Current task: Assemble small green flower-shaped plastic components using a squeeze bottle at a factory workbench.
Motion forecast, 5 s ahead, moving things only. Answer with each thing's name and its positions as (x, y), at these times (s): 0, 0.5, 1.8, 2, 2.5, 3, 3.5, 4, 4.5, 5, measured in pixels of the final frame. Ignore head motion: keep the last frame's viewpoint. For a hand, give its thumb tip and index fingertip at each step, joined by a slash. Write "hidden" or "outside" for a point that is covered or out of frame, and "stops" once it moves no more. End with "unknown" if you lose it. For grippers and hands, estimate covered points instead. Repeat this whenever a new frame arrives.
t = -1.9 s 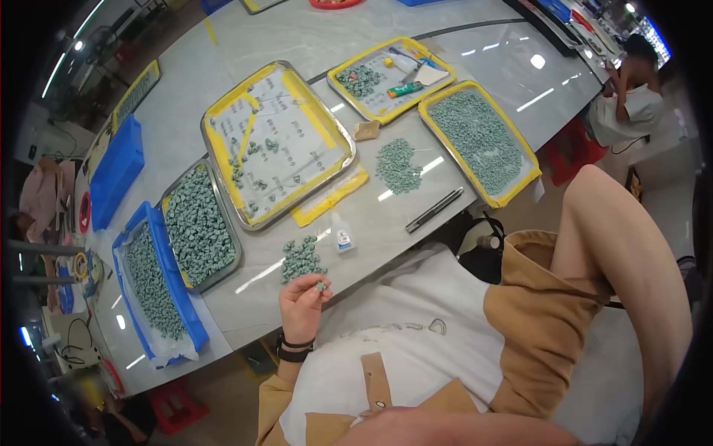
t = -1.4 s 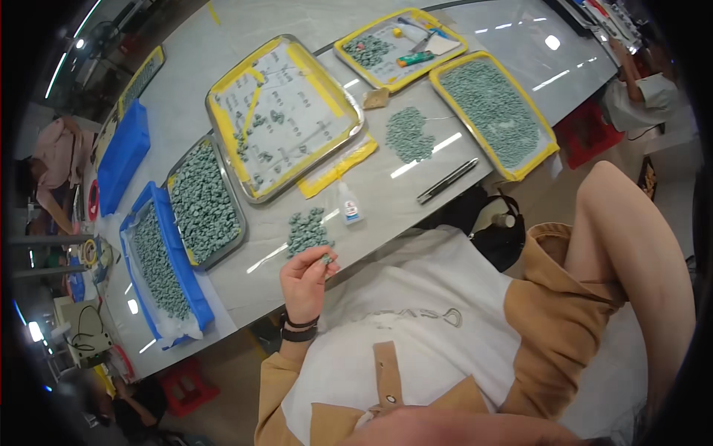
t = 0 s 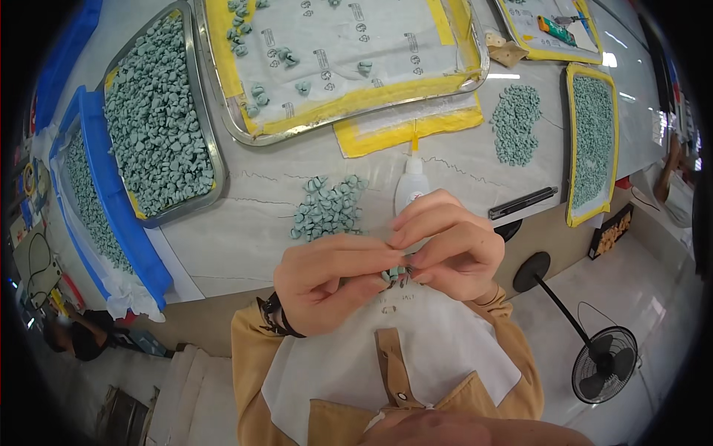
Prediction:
white squeeze bottle with yellow nozzle: (413, 186) (413, 186) (413, 186) (413, 186) (413, 186) (413, 186) (413, 186) (469, 247) (483, 299) (477, 293)
left hand: (378, 279)/(392, 258) (380, 272)/(392, 253) (361, 248)/(378, 233) (363, 248)/(378, 231) (365, 254)/(381, 235) (363, 250)/(377, 231) (362, 252)/(371, 236) (362, 265)/(371, 250) (366, 273)/(375, 258) (367, 271)/(374, 258)
right hand: (402, 280)/(412, 260) (397, 273)/(406, 267) (396, 253)/(390, 238) (397, 250)/(391, 238) (401, 248)/(396, 239) (399, 248)/(391, 238) (387, 263)/(392, 237) (402, 280)/(438, 213) (511, 348)/(444, 285) (501, 338)/(427, 284)

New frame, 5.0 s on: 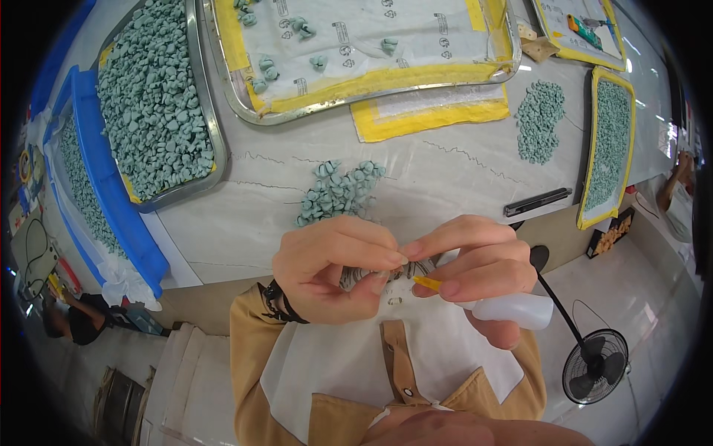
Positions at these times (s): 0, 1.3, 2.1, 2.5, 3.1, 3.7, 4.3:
white squeeze bottle with yellow nozzle: (504, 308) hidden (512, 315) (518, 310) (518, 303) (536, 306) (536, 282)
small green plastic flower piece: (396, 272) (395, 271) (384, 256) (394, 250) (391, 246) (294, 86) (305, 72)
left hand: (378, 269)/(390, 258) (380, 269)/(392, 258) (378, 264)/(389, 245) (390, 267)/(395, 241) (373, 255)/(379, 242) (277, 86)/(293, 68) (319, 186)/(326, 171)

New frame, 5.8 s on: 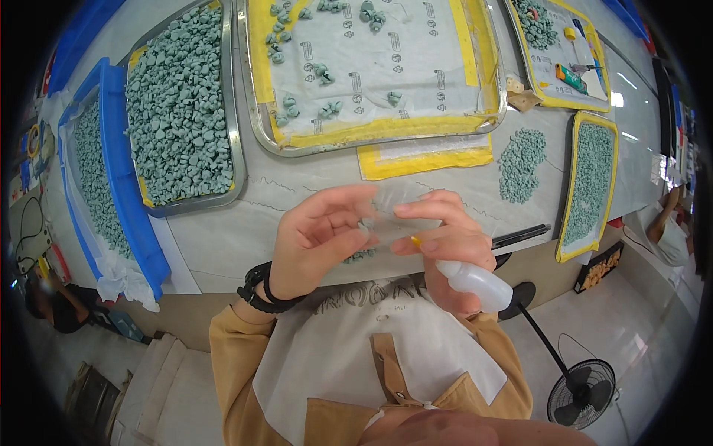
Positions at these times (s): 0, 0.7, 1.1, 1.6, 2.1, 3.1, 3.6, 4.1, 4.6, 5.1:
white squeeze bottle with yellow nozzle: (474, 280) (456, 275) (453, 273) (456, 273) (448, 233) (452, 197) stops
small green plastic flower piece: (365, 225) (373, 225) (374, 226) (373, 228) (350, 232) (390, 261) (396, 273) (391, 247) (399, 255) (390, 251)
left hand: (354, 232)/(369, 208) (364, 238)/(370, 207) (365, 241)/(370, 213) (364, 243)/(368, 216) (344, 240)/(342, 216) (378, 270)/(396, 246) (384, 284)/(394, 264) (376, 259)/(390, 236) (380, 259)/(394, 246) (376, 260)/(386, 244)
right hand: (477, 322)/(419, 247) (443, 296)/(404, 241) (439, 287)/(403, 241) (440, 287)/(404, 241) (436, 218)/(440, 195) (406, 253)/(407, 240) (400, 264)/(411, 257) (411, 262)/(417, 258) (404, 254)/(413, 248) (396, 248)/(410, 246)

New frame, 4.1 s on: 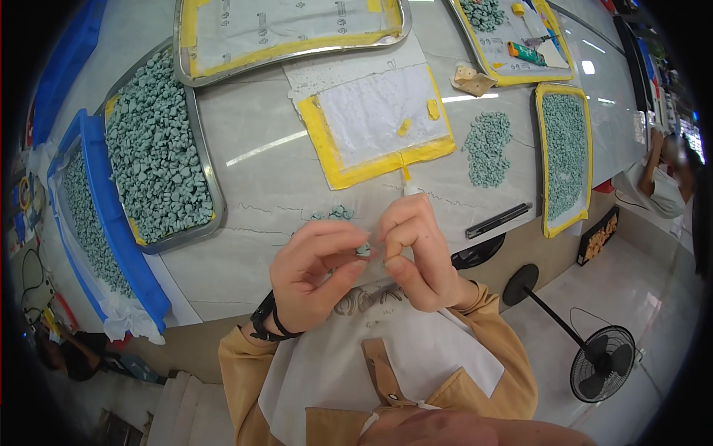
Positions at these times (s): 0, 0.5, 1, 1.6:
right hand: (384, 261)/(389, 256) (375, 254)/(383, 248) (368, 250)/(379, 246) (370, 254)/(372, 246)

